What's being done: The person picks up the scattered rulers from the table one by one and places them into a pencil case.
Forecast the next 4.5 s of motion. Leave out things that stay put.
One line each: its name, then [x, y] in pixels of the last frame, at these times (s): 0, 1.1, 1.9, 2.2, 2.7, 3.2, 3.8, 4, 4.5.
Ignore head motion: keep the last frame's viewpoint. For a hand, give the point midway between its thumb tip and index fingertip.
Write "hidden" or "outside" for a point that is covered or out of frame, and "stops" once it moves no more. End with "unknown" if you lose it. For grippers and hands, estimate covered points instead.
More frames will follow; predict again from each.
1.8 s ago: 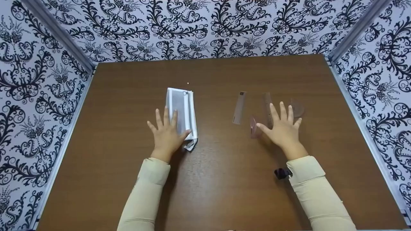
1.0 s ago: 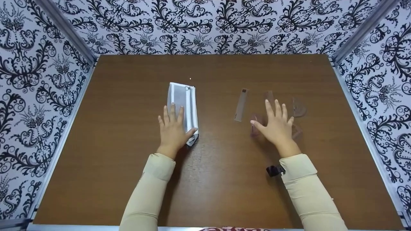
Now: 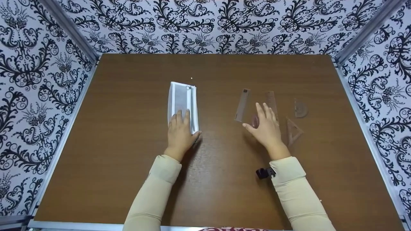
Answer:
left hand: [195, 123] [196, 126] [197, 131] [196, 131] [193, 131] [191, 130] [190, 128] stops

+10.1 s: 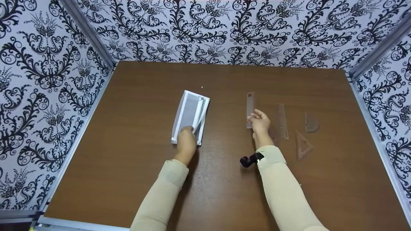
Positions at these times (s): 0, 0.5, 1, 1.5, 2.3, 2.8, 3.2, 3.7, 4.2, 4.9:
clear straight ruler with dark logo: [250, 110] [249, 111] [240, 116] [230, 120] [218, 123] [213, 123] [210, 125] [204, 125] hidden hidden
right hand: [253, 116] [251, 116] [243, 121] [234, 126] [222, 128] [215, 127] [211, 125] [206, 123] [204, 127] [202, 128]

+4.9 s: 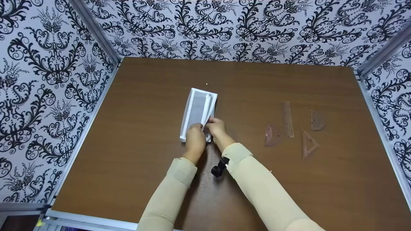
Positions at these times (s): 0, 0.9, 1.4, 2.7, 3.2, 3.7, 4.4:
right hand: [206, 125] [206, 122] [208, 121] [214, 121] [222, 119] [234, 117] [255, 120]

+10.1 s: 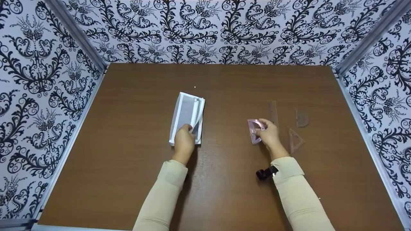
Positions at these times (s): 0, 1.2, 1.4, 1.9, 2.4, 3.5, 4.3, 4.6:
pink plastic protractor: [256, 131] [242, 126] [240, 126] [236, 124] [230, 121] [215, 121] [207, 121] [205, 121]
right hand: [259, 128] [245, 123] [243, 123] [238, 120] [232, 118] [217, 119] [208, 118] [207, 119]

